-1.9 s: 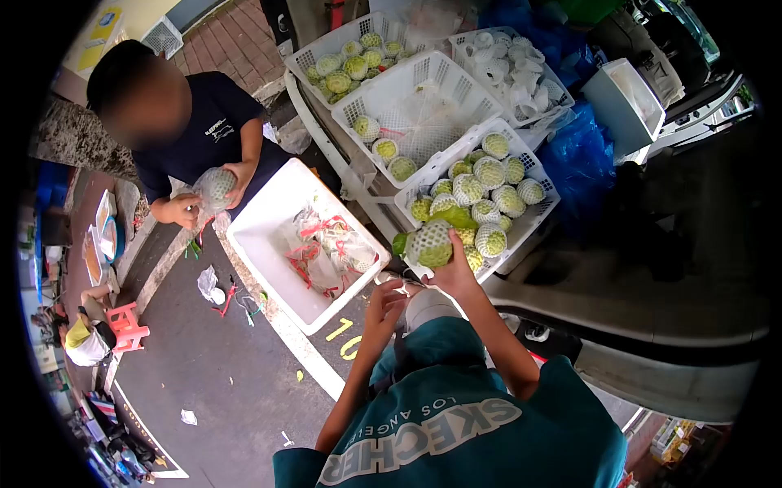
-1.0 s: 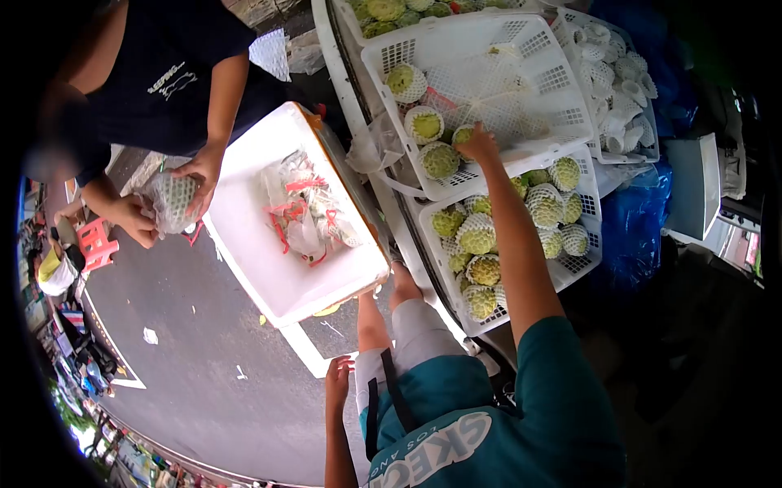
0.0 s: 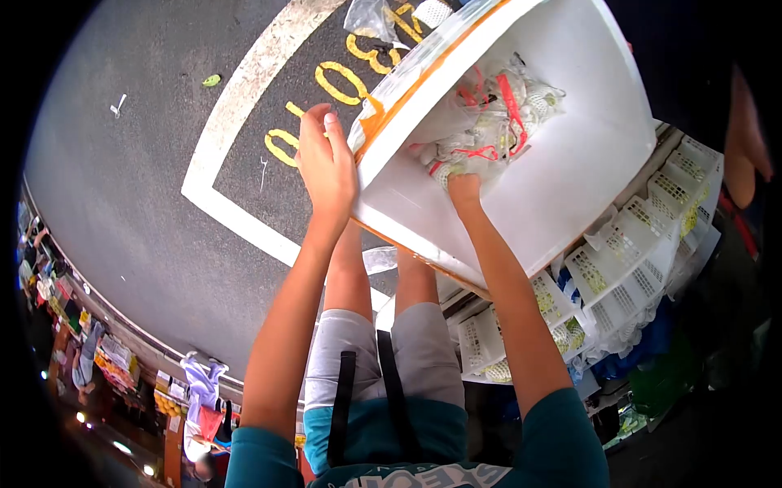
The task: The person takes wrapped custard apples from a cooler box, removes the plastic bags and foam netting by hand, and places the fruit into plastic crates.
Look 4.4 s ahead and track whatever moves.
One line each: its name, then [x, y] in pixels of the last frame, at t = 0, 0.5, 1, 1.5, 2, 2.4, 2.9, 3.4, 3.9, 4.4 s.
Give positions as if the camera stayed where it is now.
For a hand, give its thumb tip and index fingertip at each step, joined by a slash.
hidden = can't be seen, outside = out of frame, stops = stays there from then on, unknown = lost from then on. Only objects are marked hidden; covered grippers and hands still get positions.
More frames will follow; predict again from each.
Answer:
custard apple in white foam net: [452, 171] [463, 166] [455, 179] [485, 211] [536, 280] [531, 321] [636, 389] outside outside outside
clear plastic bag: [457, 168] [470, 165] [461, 176] [491, 213] [528, 287] [524, 325] [637, 386] outside outside outside
red ribbon tie: [477, 154] [477, 152] [476, 168] [501, 215] [490, 321] [482, 358] [649, 447] hidden hidden hidden
left hand: [330, 118]/[329, 110] [333, 119]/[334, 114] [332, 121]/[328, 115] [330, 121]/[327, 117] [449, 288]/[455, 281] [528, 335]/[505, 267] [641, 427]/[639, 293] unknown
right hand: [456, 187]/[458, 186] [446, 171]/[447, 171] [471, 196]/[471, 196] [497, 233]/[505, 234] [546, 300]/[553, 302] [527, 370]/[527, 366] [582, 451]/[571, 444] unknown

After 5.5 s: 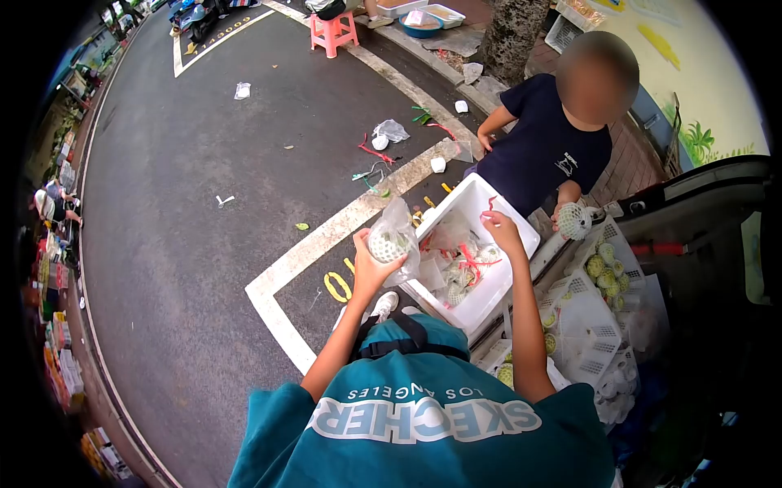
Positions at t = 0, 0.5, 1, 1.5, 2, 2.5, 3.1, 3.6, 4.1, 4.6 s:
custard apple in white foam net: [389, 245] [423, 224] [429, 208] [436, 232] [434, 236] [420, 236] [413, 228] [405, 214] [405, 202] [406, 218]
clear plastic bag: [393, 239] [425, 223] [428, 207] [436, 228] [433, 233] [422, 226] [414, 211] [401, 198] [411, 196] [423, 224]
left hand: [405, 257]/[370, 231] [389, 212]/[402, 204] [397, 184]/[417, 182] [411, 200]/[419, 206] [412, 212]/[434, 214] [396, 217]/[410, 217] [373, 202]/[393, 204] [388, 195]/[402, 188] [373, 183]/[410, 178] [387, 198]/[412, 193]
right hand: [482, 219]/[485, 215] [444, 224]/[441, 208] [469, 202]/[453, 180] [470, 217]/[447, 206] [465, 217]/[457, 214] [447, 229]/[440, 222] [420, 258]/[427, 217] [409, 255]/[440, 190] [427, 234]/[435, 214] [438, 252]/[454, 232]

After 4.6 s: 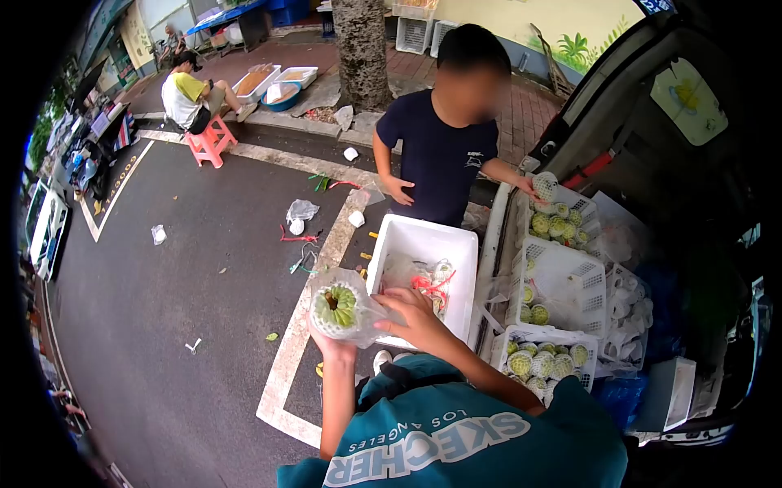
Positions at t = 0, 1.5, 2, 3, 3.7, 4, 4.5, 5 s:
custard apple in white foam net: [337, 307] [502, 301] [510, 319] [515, 287] [506, 285] [511, 288] [527, 319] [513, 333]
clear plastic bag: [351, 310] [418, 304] [415, 282] [409, 310] stops
left hand: [312, 300]/[331, 284] [459, 254]/[457, 244] [473, 280]/[476, 270] [499, 289]/[507, 277] [484, 274]/[494, 272] [490, 280]/[499, 278] [502, 312]/[503, 307] [506, 311]/[515, 318]
right hand: [378, 323]/[383, 297] [524, 303]/[504, 280] [540, 320]/[518, 301] [517, 303]/[542, 277] [524, 308]/[533, 306] [528, 309]/[538, 304] [530, 329]/[540, 316] [523, 329]/[525, 333]

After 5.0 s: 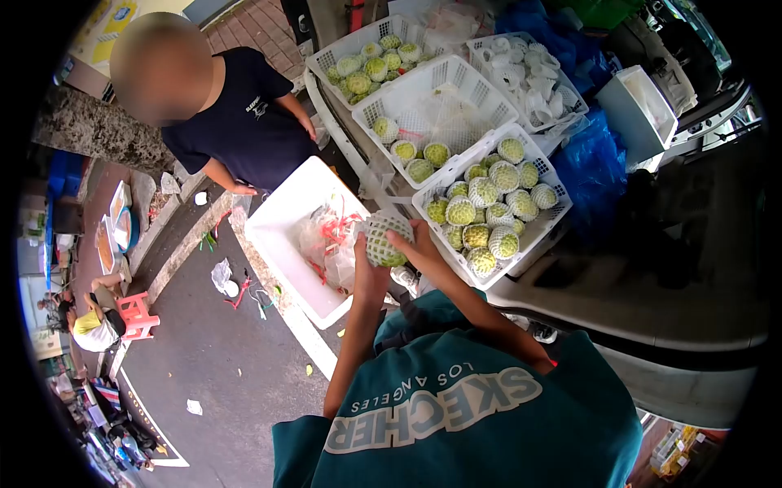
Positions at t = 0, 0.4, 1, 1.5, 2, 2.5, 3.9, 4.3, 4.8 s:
custard apple in white foam net: [387, 239] [412, 222] [424, 134] [408, 136] stops
clear plastic bag: [336, 253] [336, 253] [336, 253] [336, 253] [336, 253] [338, 271] hidden hidden hidden
left hand: [356, 233]/[379, 220] [392, 245]/[387, 238] [359, 300]/[347, 301] [297, 297]/[279, 306] [293, 291]/[284, 300] [294, 292]/[286, 299] stops
right hand: [385, 235]/[405, 219] [416, 222]/[420, 212] [424, 143]/[425, 117] [422, 141]/[416, 118] [333, 259]/[336, 252] [345, 273]/[347, 263] [338, 277]/[338, 274] [328, 274]/[327, 270] [332, 279]/[334, 279]

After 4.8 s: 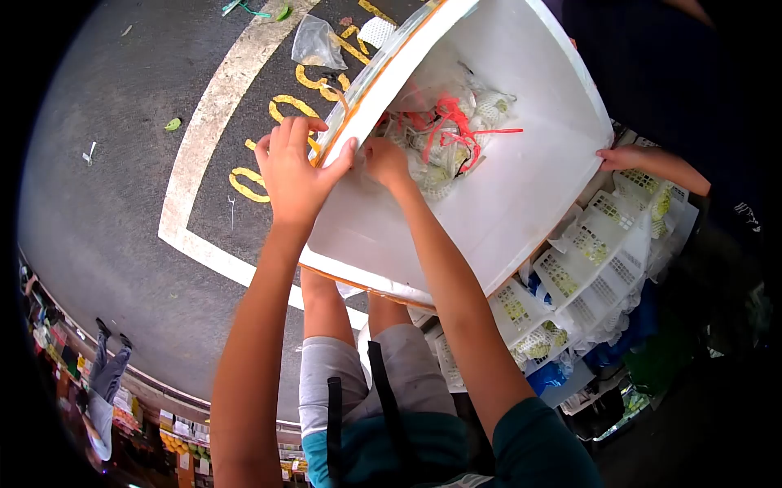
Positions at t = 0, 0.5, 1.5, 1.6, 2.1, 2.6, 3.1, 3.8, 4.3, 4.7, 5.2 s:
custard apple in white foam net: [381, 152] [390, 182] [389, 478] outside hidden hidden outside outside [223, 352] [168, 432] [255, 451]
clear plastic bag: [382, 156] [396, 184] [399, 476] outside outside hidden outside outside [234, 359] [172, 433] [265, 454]
red ribbon tie: hidden [358, 202] outside outside hidden hidden hidden outside hidden outside hidden
left hand: [346, 142]/[319, 133] [330, 130]/[317, 128] [349, 453]/[414, 395] outside/[399, 425] unknown
right hand: [369, 153]/[369, 154] [412, 202]/[419, 204] outside outside unknown

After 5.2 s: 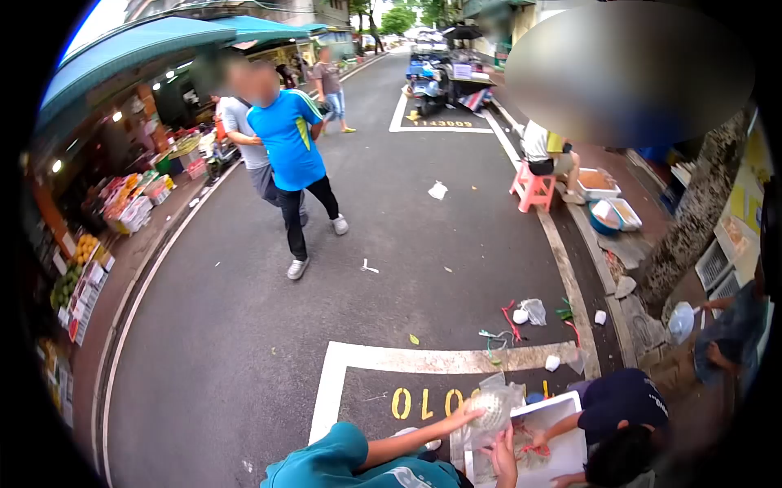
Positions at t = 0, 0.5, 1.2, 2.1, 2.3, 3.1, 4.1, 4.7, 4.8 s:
custard apple in white foam net: [486, 409] [502, 412] [521, 418] [525, 421] [531, 426] [544, 442] [567, 467] outside outside
clear plastic bag: [490, 410] [502, 413] [525, 408] [532, 412] [536, 419] [545, 447] [556, 479] outside outside
left hand: [481, 409]/[480, 399] [495, 428]/[494, 397] [512, 397]/[520, 398] [511, 410]/[521, 411] [518, 422]/[530, 419] [534, 463]/[551, 422] [582, 458]/[580, 467] outside outside
right hand: [502, 434]/[509, 422] [504, 423]/[511, 407] [508, 437]/[554, 406] [510, 442]/[547, 431] [522, 450]/[553, 440] [552, 467]/[576, 451] outside outside outside

